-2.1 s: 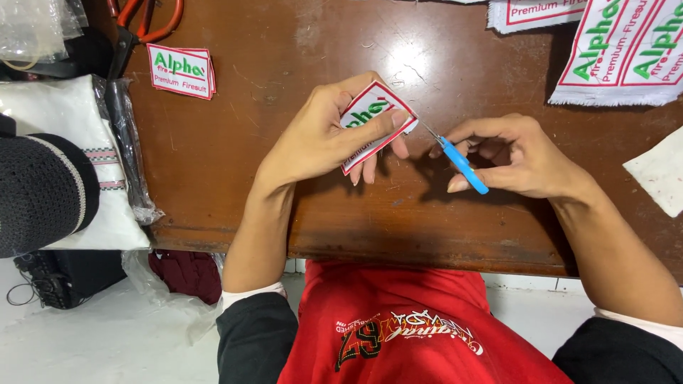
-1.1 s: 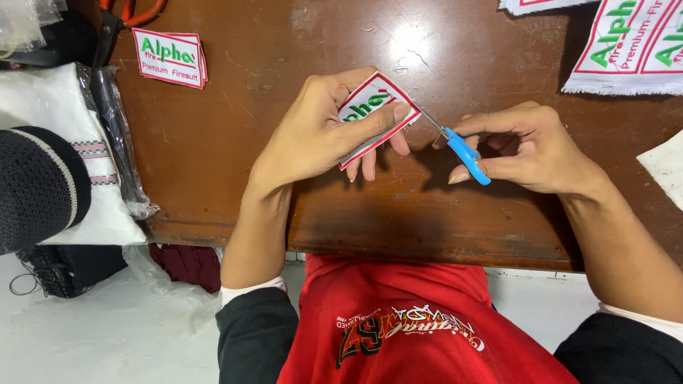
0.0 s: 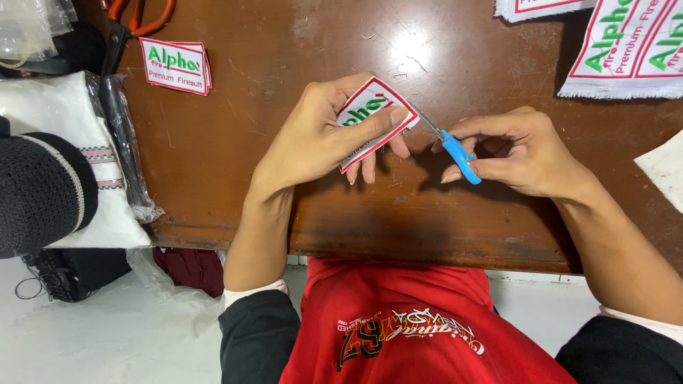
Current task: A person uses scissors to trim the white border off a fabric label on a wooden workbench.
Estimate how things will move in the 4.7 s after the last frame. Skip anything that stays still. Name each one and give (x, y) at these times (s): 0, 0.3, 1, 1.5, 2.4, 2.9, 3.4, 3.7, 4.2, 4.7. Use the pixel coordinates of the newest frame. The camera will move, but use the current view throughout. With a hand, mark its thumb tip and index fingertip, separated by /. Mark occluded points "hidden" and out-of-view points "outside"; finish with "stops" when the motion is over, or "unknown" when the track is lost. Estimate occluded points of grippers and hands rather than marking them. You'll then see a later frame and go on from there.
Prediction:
red-bordered Alpha fabric label: (378, 122) (378, 124) (379, 124) (380, 126) (379, 126) (384, 129) stops
left hand: (405, 114)/(398, 126) (408, 114)/(400, 128) (410, 116)/(399, 129) (411, 118)/(401, 131) (410, 118)/(400, 131) (415, 121)/(408, 136) (414, 122)/(408, 137) (413, 122)/(406, 136) (414, 124)/(408, 138) (417, 127)/(410, 140)
right hand: (454, 169)/(443, 144) (447, 186)/(439, 148) (448, 186)/(437, 148) (445, 182)/(437, 146) (445, 185)/(434, 148) (443, 183)/(438, 146) stops

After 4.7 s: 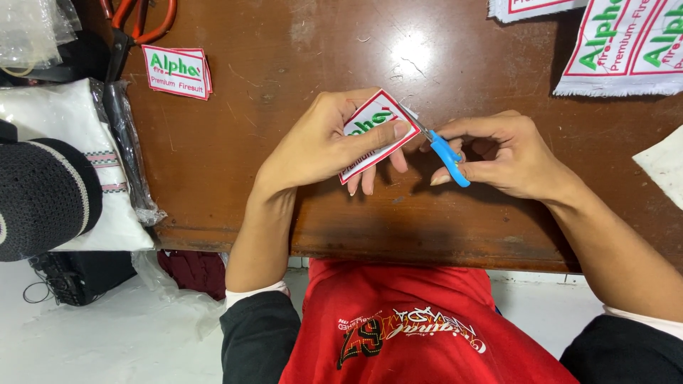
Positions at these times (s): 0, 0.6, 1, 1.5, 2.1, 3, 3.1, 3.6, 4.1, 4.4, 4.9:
left hand: (409, 126)/(404, 140) (410, 129)/(405, 140) (409, 127)/(405, 139) (400, 107)/(386, 120) (404, 111)/(389, 127) (405, 116)/(392, 126) (404, 116)/(393, 127) (407, 118)/(396, 129) (409, 123)/(400, 133) stops
right hand: (435, 183)/(425, 145) (436, 183)/(425, 144) (436, 182)/(427, 145) (442, 175)/(434, 136) (442, 178)/(436, 136) (439, 177)/(433, 137) (439, 177)/(435, 138) (436, 184)/(428, 141) (436, 180)/(432, 140) (435, 183)/(430, 140) (434, 185)/(427, 144)

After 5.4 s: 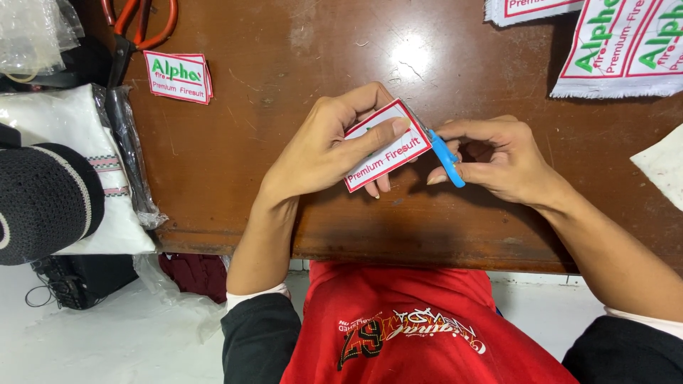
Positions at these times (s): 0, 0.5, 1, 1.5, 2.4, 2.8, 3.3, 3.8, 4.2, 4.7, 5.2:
red-bordered Alpha fabric label: (384, 144) (382, 144) (382, 143) (380, 142) (379, 140) (380, 128) (391, 131) (375, 126) stops
small blue-handled scissors: (439, 148) (440, 150) (439, 147) (441, 150) (442, 144) (458, 124) (451, 132) (450, 143) stops
left hand: (407, 127)/(401, 136) (405, 126)/(397, 135) (405, 125)/(398, 134) (405, 123)/(394, 134) (402, 121)/(390, 131) (400, 107)/(390, 119) (407, 111)/(408, 112) (397, 103)/(394, 116) (397, 103)/(390, 122) stops
right hand: (434, 183)/(430, 143) (434, 187)/(427, 145) (433, 181)/(429, 143) (433, 185)/(428, 142) (437, 180)/(435, 139) (441, 158)/(444, 123) (439, 171)/(443, 125) (445, 179)/(436, 139) (443, 176)/(434, 139) (445, 181)/(434, 140) (442, 176)/(434, 135)

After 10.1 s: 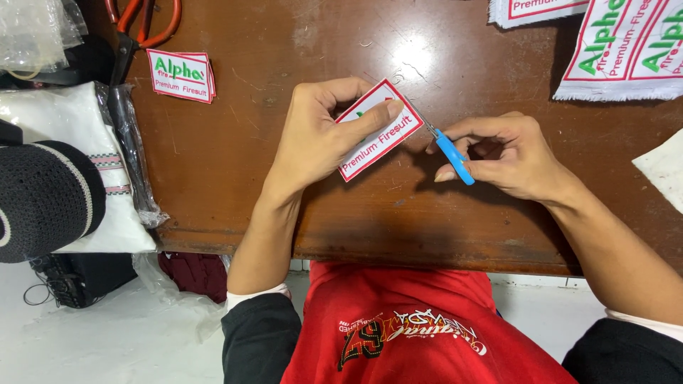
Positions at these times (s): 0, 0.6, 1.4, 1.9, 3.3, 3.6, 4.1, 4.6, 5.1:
red-bordered Alpha fabric label: (377, 129) (377, 129) (380, 133) (382, 135) (398, 149) (413, 106) (415, 90) (374, 63) (361, 55)
small blue-handled scissors: (445, 146) (444, 146) (444, 146) (445, 145) (453, 125) (473, 105) (485, 104) (466, 131) (453, 142)
left hand: (399, 105)/(393, 119) (401, 105)/(394, 122) (404, 109)/(393, 129) (407, 114)/(400, 130) (433, 143)/(423, 126) (417, 123)/(407, 80) (448, 135)/(441, 122) (419, 106)/(405, 98) (413, 100)/(397, 97)
right hand: (440, 182)/(433, 143) (438, 181)/(432, 143) (440, 179)/(431, 142) (437, 179)/(432, 145) (433, 155)/(444, 118) (443, 135)/(465, 102) (453, 126)/(478, 97) (450, 163)/(457, 129) (441, 174)/(444, 140)

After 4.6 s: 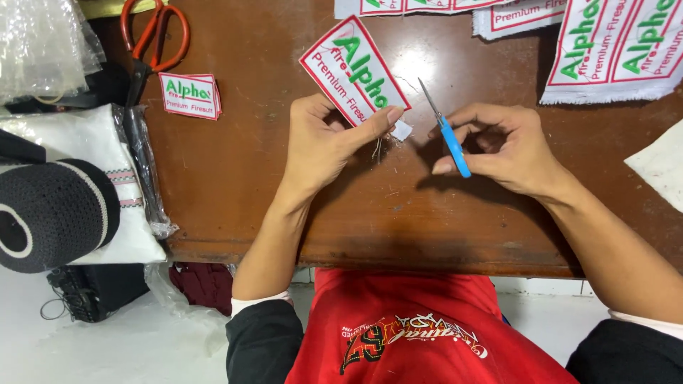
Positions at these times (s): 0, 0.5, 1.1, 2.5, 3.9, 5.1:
red-bordered Alpha fabric label: (355, 77) (342, 70) stops
small blue-handled scissors: (448, 135) (437, 147) stops
right hand: (435, 167)/(440, 134) (428, 178)/(429, 146) (421, 175)/(424, 146) stops

